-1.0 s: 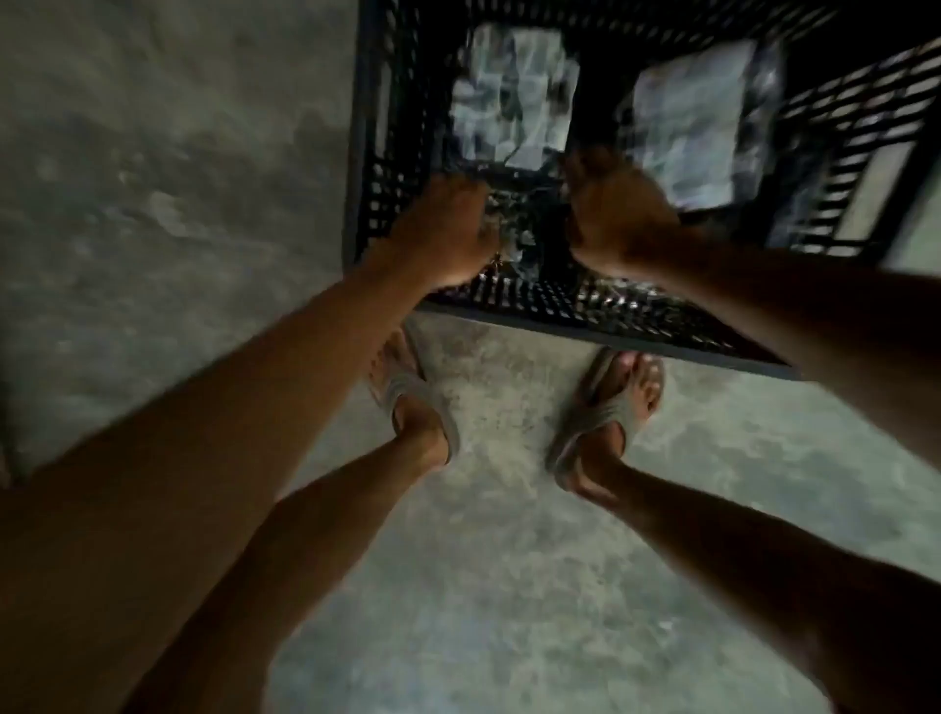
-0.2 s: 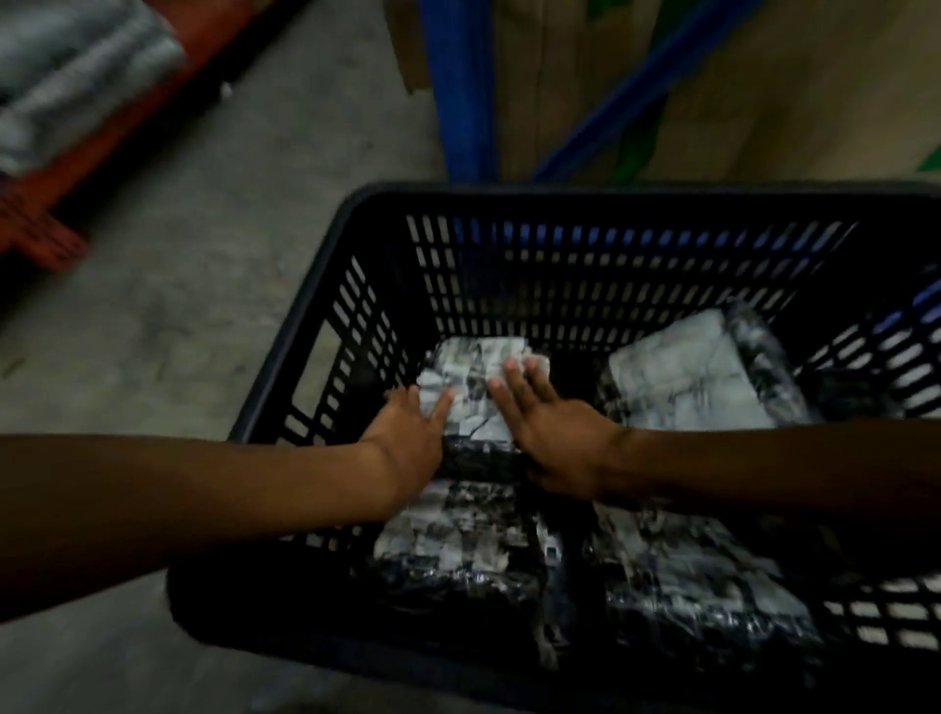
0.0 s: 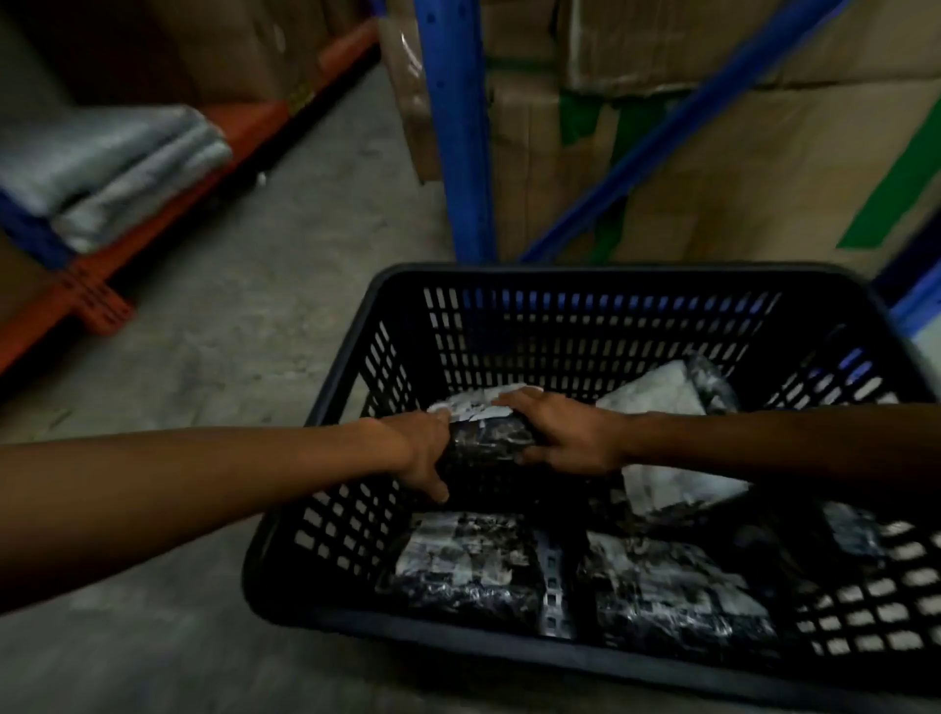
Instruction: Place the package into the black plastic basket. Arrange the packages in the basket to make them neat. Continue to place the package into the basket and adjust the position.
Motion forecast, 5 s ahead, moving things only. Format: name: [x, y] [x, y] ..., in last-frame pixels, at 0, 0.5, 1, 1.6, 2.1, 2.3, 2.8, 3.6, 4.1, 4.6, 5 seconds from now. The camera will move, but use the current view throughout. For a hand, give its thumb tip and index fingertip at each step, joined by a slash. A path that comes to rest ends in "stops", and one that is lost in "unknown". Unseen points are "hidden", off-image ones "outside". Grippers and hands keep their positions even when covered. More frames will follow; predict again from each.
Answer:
black wrapped package with plain white label: [485, 427] [521, 400] [484, 438] [476, 438] [444, 482] stops
black wrapped package with barcode and QR label: [462, 567] [462, 567] [462, 567] [462, 567] [455, 563] [449, 564] [461, 520] [462, 413] [477, 436] stops
large black wrapped package with wide label: [673, 434] [673, 434] [673, 434] [673, 434] [673, 434] [673, 434] [673, 434] [673, 434] [673, 434] [665, 419] [631, 378]
left hand: [447, 492]/[440, 410] [480, 370]/[467, 385] [461, 401]/[440, 403] [443, 431]/[435, 390] [391, 572]/[404, 550] [408, 574]/[410, 554] [407, 504]/[429, 493] [457, 411]/[452, 401] [579, 491]/[578, 402] [674, 498]/[620, 398] [562, 307]/[556, 325]
right hand: [516, 454]/[496, 399] [570, 305]/[560, 349] [512, 435]/[514, 429] [502, 457]/[520, 392] [520, 572]/[461, 532] [520, 582]/[474, 531] [511, 554]/[498, 489] [490, 413]/[488, 403] [643, 442]/[603, 362] [703, 447]/[662, 389] [668, 279]/[649, 292]

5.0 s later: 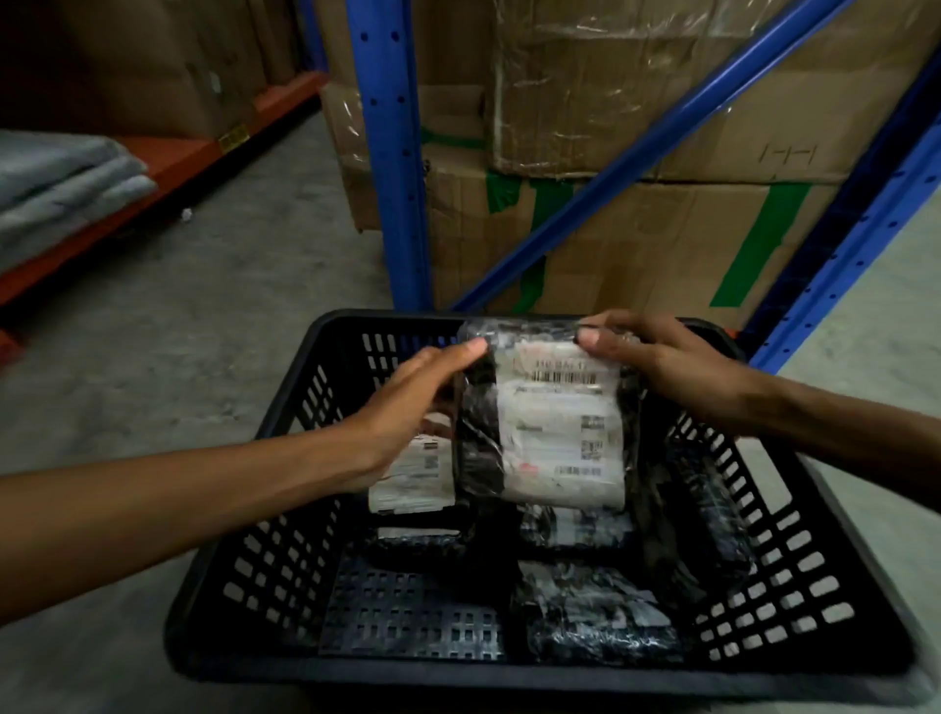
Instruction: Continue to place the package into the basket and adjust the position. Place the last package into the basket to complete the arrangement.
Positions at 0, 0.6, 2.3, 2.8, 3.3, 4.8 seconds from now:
large black wrapped package with wide label: [550, 417] [406, 436] [418, 428] stops
black wrapped package with plain white label: [573, 530] [573, 530] [581, 445] [568, 476] [560, 492] [555, 538]
crinkled black package with smudged label: [594, 614] [594, 614] [594, 614] [594, 614] [594, 614] [558, 461]
left hand: [490, 356]/[486, 369] [373, 428]/[364, 424] [555, 391]/[558, 405] [554, 460]/[534, 450] [546, 482]/[530, 427] [538, 458]/[514, 434]
right hand: [575, 333]/[562, 343] [418, 418]/[450, 397] [637, 405]/[620, 401] [574, 465]/[584, 451] [577, 483]/[600, 430] [581, 454]/[576, 452]

